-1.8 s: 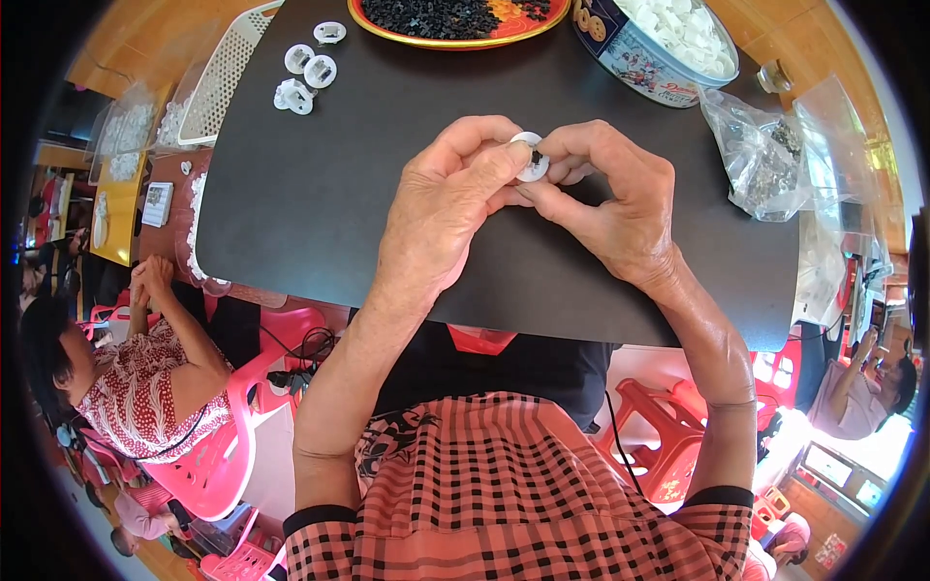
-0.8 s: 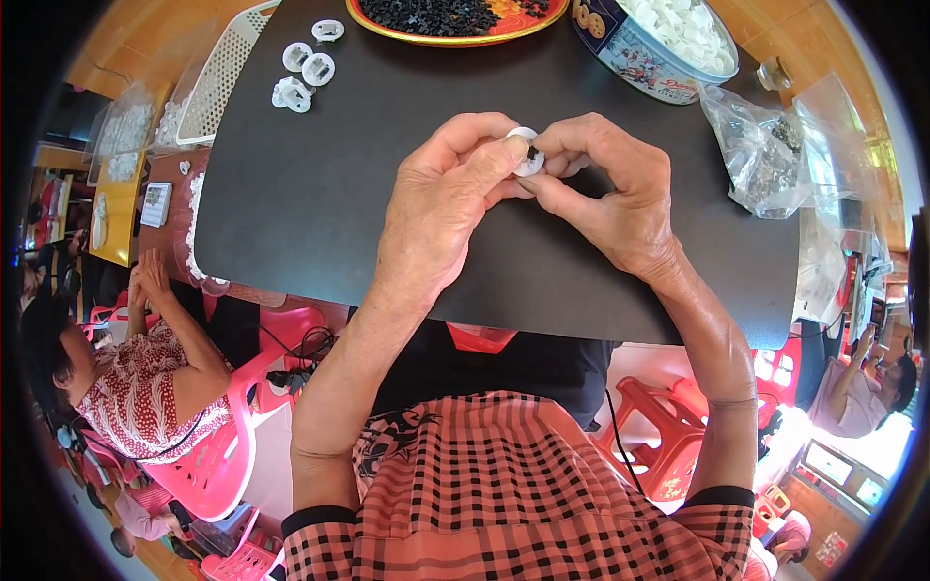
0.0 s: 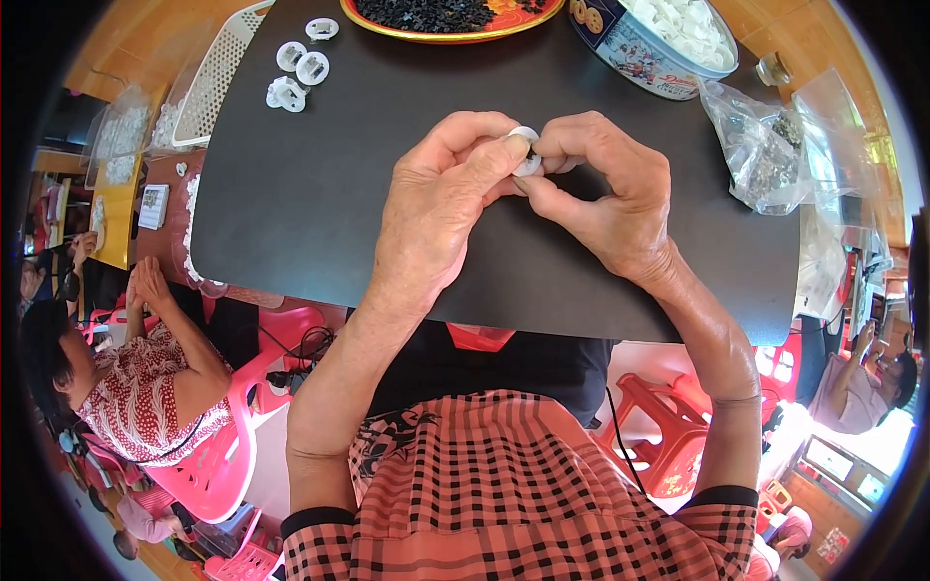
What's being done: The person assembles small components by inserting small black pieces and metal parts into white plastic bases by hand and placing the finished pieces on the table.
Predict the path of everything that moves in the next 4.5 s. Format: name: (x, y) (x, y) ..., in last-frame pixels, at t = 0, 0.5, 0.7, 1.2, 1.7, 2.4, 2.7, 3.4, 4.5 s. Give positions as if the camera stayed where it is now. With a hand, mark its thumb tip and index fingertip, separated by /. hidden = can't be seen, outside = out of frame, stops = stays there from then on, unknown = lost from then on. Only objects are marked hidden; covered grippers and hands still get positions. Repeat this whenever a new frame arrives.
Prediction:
white plastic base with black insert: (525, 151) (520, 145) (518, 146) (518, 153) (534, 161) (536, 170) (525, 157) stops

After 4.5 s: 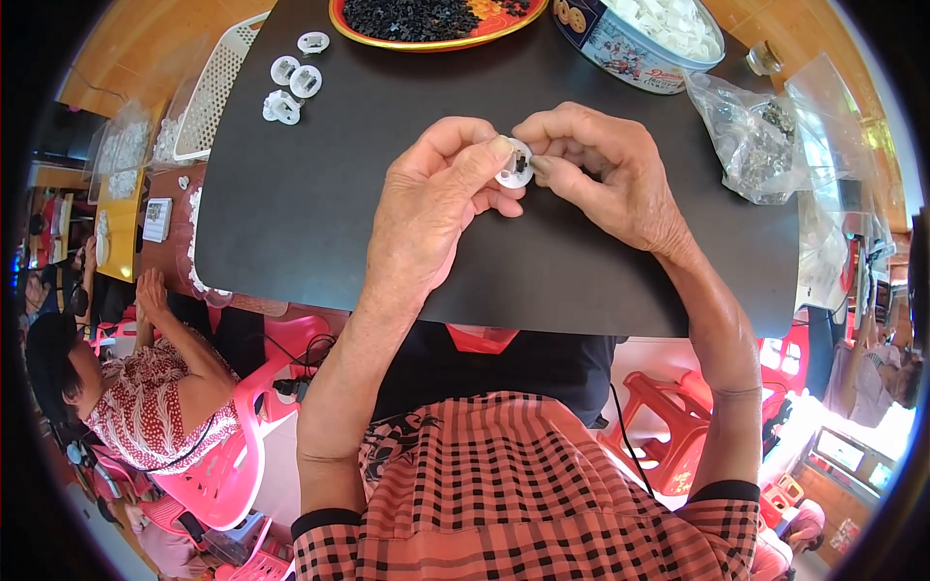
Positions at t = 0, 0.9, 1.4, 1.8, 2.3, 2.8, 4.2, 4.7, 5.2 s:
white plastic base with black insert: (513, 163) (509, 154) (511, 161) (520, 163) (504, 146) (509, 152) (516, 159) (523, 171) (521, 170)
left hand: (499, 144)/(509, 145) (508, 172)/(516, 137) (507, 176)/(520, 149) (506, 148)/(526, 137) (477, 136)/(510, 130) (489, 143)/(511, 134) (499, 147)/(514, 150) (512, 158)/(518, 162) (511, 159)/(518, 162)
right hand: (537, 170)/(530, 144) (533, 163)/(529, 160) (533, 170)/(536, 170) (538, 157)/(537, 163) (529, 164)/(535, 147) stops

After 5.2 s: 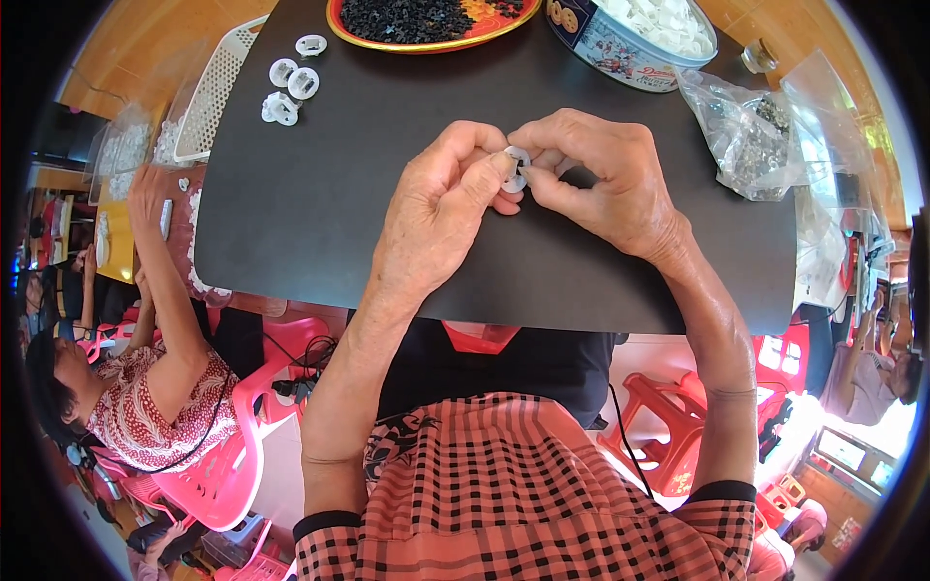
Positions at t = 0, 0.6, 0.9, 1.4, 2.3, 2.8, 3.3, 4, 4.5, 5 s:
white plastic base with black insert: (514, 168) (504, 152) (507, 159) (505, 150) (519, 165) (511, 162) (504, 155) (508, 154) (447, 157) (250, 93)
left hand: (505, 157)/(512, 161) (480, 139)/(506, 133) (484, 143)/(511, 141) (482, 135)/(511, 132) (489, 140)/(521, 125) (483, 137)/(515, 122) (475, 135)/(509, 119) (476, 134)/(518, 128) (429, 150)/(451, 149) (231, 89)/(242, 80)
right hand: (540, 169)/(524, 144) (521, 172)/(529, 146) (524, 178)/(534, 158) (524, 175)/(531, 146) (522, 184)/(517, 138) (521, 184)/(511, 130) (518, 176)/(510, 125) (522, 173)/(519, 133) (534, 177)/(532, 122) (527, 176)/(527, 125)

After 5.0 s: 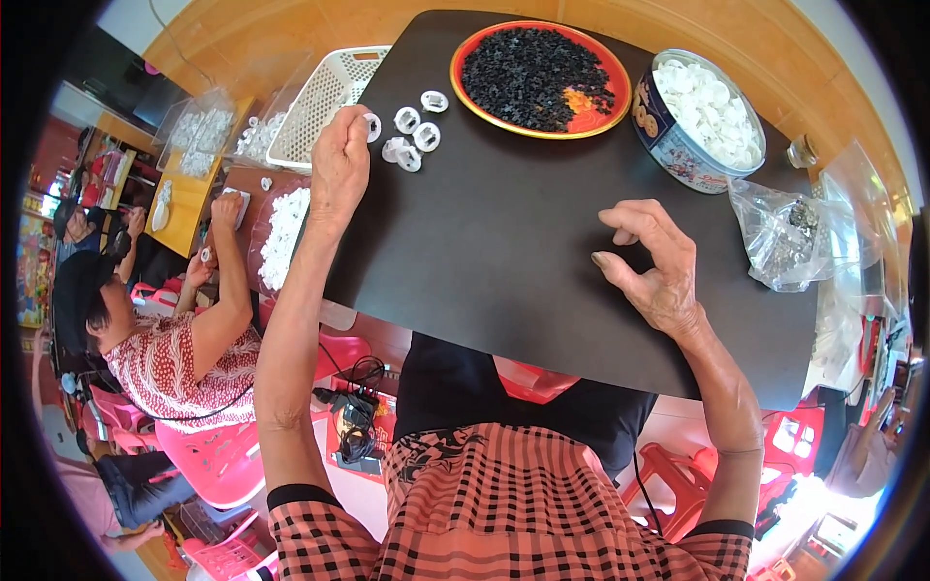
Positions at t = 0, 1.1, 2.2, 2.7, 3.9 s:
white plastic base with black insert: (369, 128) (393, 132) stops
white plastic base: hidden hidden (667, 85) (610, 225) (576, 245)
left hand: (354, 119)/(362, 113) (534, 220)/(548, 194) (610, 205)/(622, 193) (605, 226)/(610, 215) (570, 235)/(579, 227)
right hand: (601, 257)/(610, 218) (667, 196)/(669, 183) (686, 105)/(690, 94) (632, 243)/(628, 223) (795, 226)/(795, 231)

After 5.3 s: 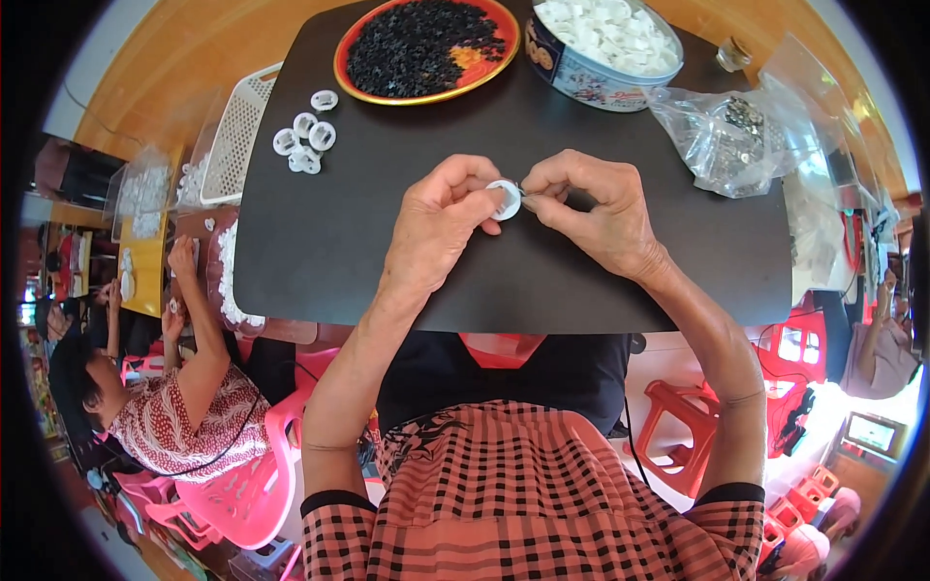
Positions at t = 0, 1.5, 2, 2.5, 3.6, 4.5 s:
white plastic base: (503, 199) (507, 187) (510, 205) (515, 219) stops
small metal part: (523, 192) (522, 184) (514, 205) (517, 216) stops
left hand: (500, 191)/(503, 182) (488, 180)/(502, 176) (502, 189)/(510, 200) (515, 197)/(524, 208) stops
right hand: (538, 202)/(535, 191) (534, 190)/(532, 181) (538, 211)/(531, 204) (539, 223)/(531, 218) stops

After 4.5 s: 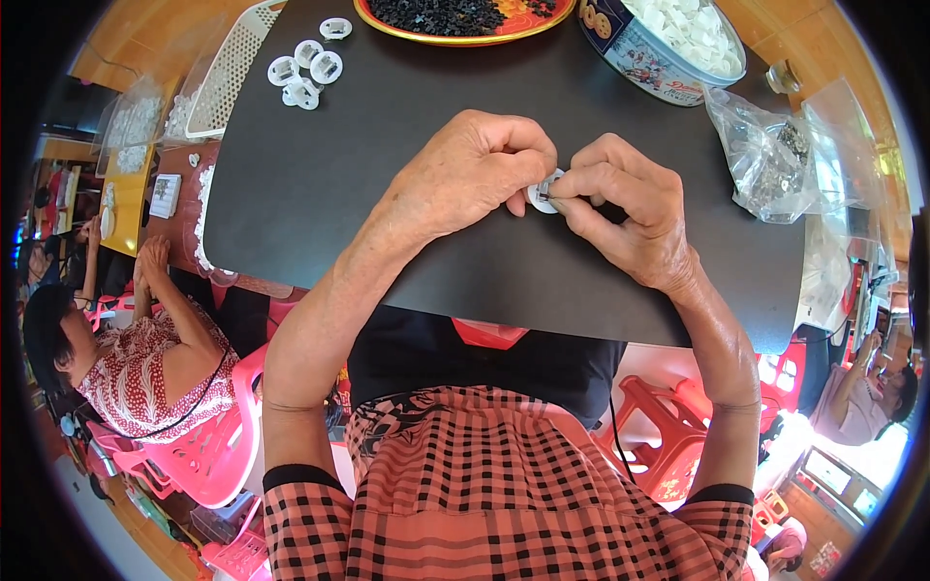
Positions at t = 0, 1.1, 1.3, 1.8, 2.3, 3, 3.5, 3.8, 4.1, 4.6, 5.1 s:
white plastic base: (546, 192) (560, 164) (556, 161) (549, 165) (551, 160) (540, 159) (546, 168) (543, 163) (543, 164) (546, 155) (550, 155)
small metal part: (546, 190) (559, 165) (554, 162) (550, 167) (548, 160) (540, 153) (546, 168) (543, 161) (545, 163) (548, 155) (552, 155)
left hand: (549, 163)/(550, 178) (548, 161)/(566, 152) (542, 159)/(556, 150) (538, 168)/(555, 158) (530, 151)/(550, 145) (542, 160)/(537, 147) (543, 175)/(548, 157) (543, 168)/(547, 150) (542, 165)/(550, 148) (541, 164)/(545, 142) (546, 159)/(556, 137)
right hand: (569, 203)/(567, 192) (580, 170)/(576, 157) (584, 169)/(576, 157) (576, 186)/(566, 155) (573, 186)/(561, 163) (575, 190)/(564, 147) (576, 189)/(556, 157) (579, 180)/(563, 152) (581, 177)/(568, 158) (579, 168)/(573, 153) (579, 169)/(563, 145)

